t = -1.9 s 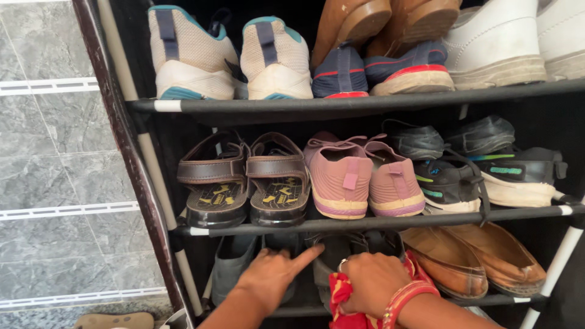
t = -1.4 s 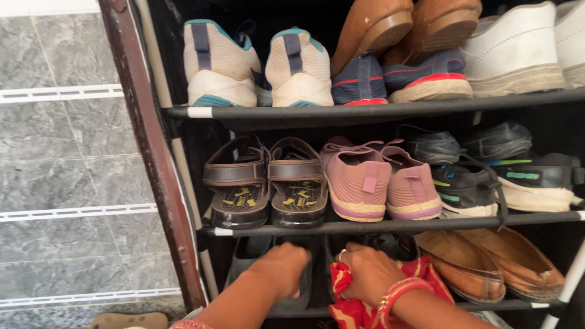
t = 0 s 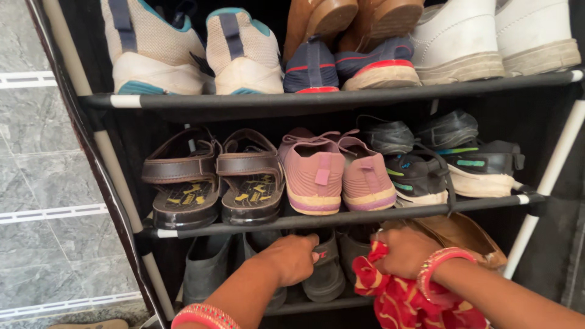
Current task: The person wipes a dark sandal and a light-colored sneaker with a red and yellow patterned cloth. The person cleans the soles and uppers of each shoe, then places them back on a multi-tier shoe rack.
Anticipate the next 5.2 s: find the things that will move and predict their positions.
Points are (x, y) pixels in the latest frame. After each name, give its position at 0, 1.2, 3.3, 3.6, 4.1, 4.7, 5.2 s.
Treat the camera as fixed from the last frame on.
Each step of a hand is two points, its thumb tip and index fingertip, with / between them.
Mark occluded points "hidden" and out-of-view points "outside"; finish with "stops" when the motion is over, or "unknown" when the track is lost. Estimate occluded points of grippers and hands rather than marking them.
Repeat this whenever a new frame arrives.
red and yellow patterned cloth: (407, 297) outside outside outside outside outside (56, 205)
black slide sandal with red logo: (322, 267) hidden hidden hidden hidden (219, 291) (219, 291)
left hand: (315, 257)/(313, 248) outside outside outside outside outside outside
right hand: (380, 264)/(377, 237) outside outside outside outside outside (37, 167)/(31, 170)

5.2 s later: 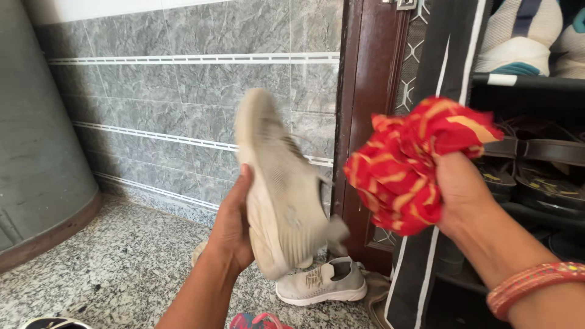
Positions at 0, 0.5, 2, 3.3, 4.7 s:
red and yellow patterned cloth: (416, 164) (336, 152) (263, 261) (395, 143) (258, 199)
light grey knit sneaker: (283, 187) (334, 277) (294, 175) (327, 200) (294, 212)
left hand: (245, 166)/(280, 173) (310, 177)/(335, 175) (273, 165)/(314, 176) (277, 154)/(321, 157) (264, 184)/(293, 173)
right hand: (421, 135)/(399, 136) (316, 199)/(338, 166) (303, 286)/(296, 240) (351, 166)/(353, 158) (291, 224)/(258, 184)

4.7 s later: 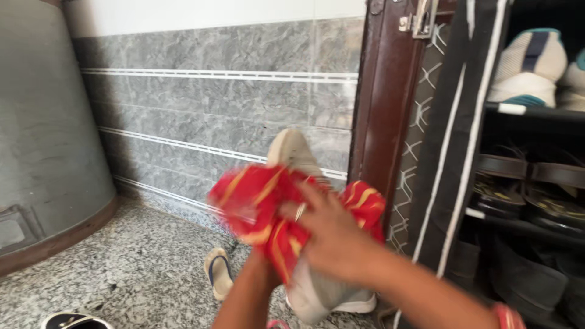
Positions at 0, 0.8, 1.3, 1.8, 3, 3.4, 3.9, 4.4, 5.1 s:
red and yellow patterned cloth: (274, 210) (355, 201) (392, 179) (364, 201) (345, 231) (362, 259) (354, 250) (347, 241) hidden
light grey knit sneaker: (306, 224) (323, 239) (293, 219) (284, 228) (312, 221) (319, 238) (383, 276) (316, 244) (343, 249)
left hand: (279, 196)/(305, 186) (293, 190)/(327, 201) (258, 183)/(278, 183) (252, 192)/(264, 195) (282, 179)/(323, 189) (300, 187)/(329, 200) (351, 209)/(368, 230) (303, 188)/(335, 199) (321, 198)/(330, 203)
right hand: (304, 234)/(274, 196) (347, 215)/(342, 203) (381, 181)/(373, 168) (346, 192)/(338, 176) (330, 231)/(322, 213) (331, 267)/(320, 246) (338, 245)/(333, 223) (339, 242)/(334, 221) (324, 261)/(317, 231)

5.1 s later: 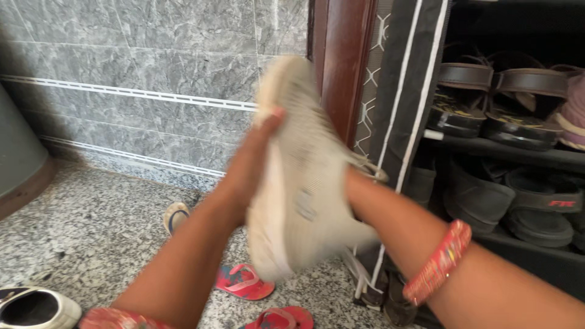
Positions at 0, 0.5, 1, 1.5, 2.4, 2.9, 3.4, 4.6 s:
red and yellow patterned cloth: hidden hidden (314, 228) (307, 199) (322, 149) (335, 214) (274, 143) (311, 94)
light grey knit sneaker: (302, 174) (279, 152) (271, 198) (186, 151) (271, 162) (253, 167) (282, 220) (314, 231)
left hand: (271, 115)/(287, 127) (267, 115)/(268, 104) (286, 181)/(256, 134) (264, 154)/(226, 124) (241, 106)/(285, 117) (236, 115)/(251, 124) (271, 111)/(294, 118) (292, 145)/(305, 141)
right hand: (282, 189)/(275, 160) (308, 207)/(288, 192) (307, 197)/(294, 188) (292, 179)/(285, 170) (286, 165)/(275, 164) (344, 221)/(348, 217) (272, 168)/(263, 105) (320, 107)/(322, 103)

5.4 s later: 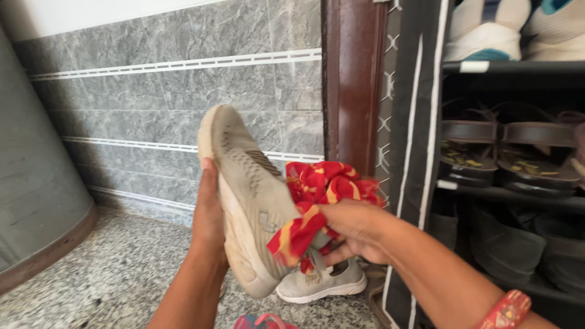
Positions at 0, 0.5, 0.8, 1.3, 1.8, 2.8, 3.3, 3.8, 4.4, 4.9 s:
red and yellow patterned cloth: (320, 201) (337, 174) (295, 193) (387, 147) (363, 166) (337, 154) (370, 155) (326, 203) (334, 208) (274, 239)
light grey knit sneaker: (247, 201) (254, 164) (218, 161) (206, 207) (303, 209) (305, 236) (308, 267) (283, 277) (264, 274) (226, 202)
left hand: (207, 162)/(249, 159) (283, 175)/(221, 170) (252, 193)/(191, 180) (222, 200)/(165, 203) (286, 229)/(286, 176) (293, 218)/(286, 179) (290, 256)/(304, 205) (271, 250)/(278, 225) (245, 249)/(262, 217) (221, 223)/(202, 200)
right hand: (305, 211)/(297, 229) (305, 195)/(307, 192) (282, 201)/(278, 195) (355, 151)/(345, 147) (353, 176)/(336, 182) (330, 177)/(323, 171) (349, 163)/(348, 175) (315, 203)/(321, 185) (316, 186)/(321, 191) (265, 222)/(257, 228)

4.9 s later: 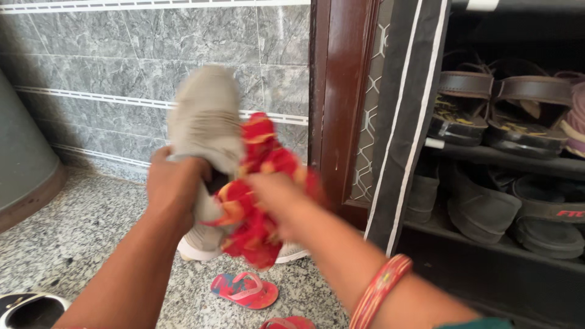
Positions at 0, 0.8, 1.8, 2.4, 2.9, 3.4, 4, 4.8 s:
red and yellow patterned cloth: (261, 192) (286, 142) (254, 133) (351, 109) (274, 172) (337, 123) (237, 158) (296, 133)
light grey knit sneaker: (208, 151) (207, 142) (267, 225) (277, 151) (198, 143) (252, 163) (254, 236) (259, 230)
left hand: (203, 173)/(183, 149) (186, 117)/(219, 126) (233, 118)/(259, 118) (220, 138)/(265, 122) (149, 140)/(187, 122) (217, 118)/(264, 124) (251, 132)/(272, 123) (260, 149)/(290, 166)
right hand: (251, 174)/(243, 180) (271, 152)/(262, 155) (245, 151)/(249, 130) (306, 129)/(302, 128) (255, 167)/(243, 182) (312, 93)/(298, 100) (235, 159)/(257, 130) (288, 151)/(293, 137)

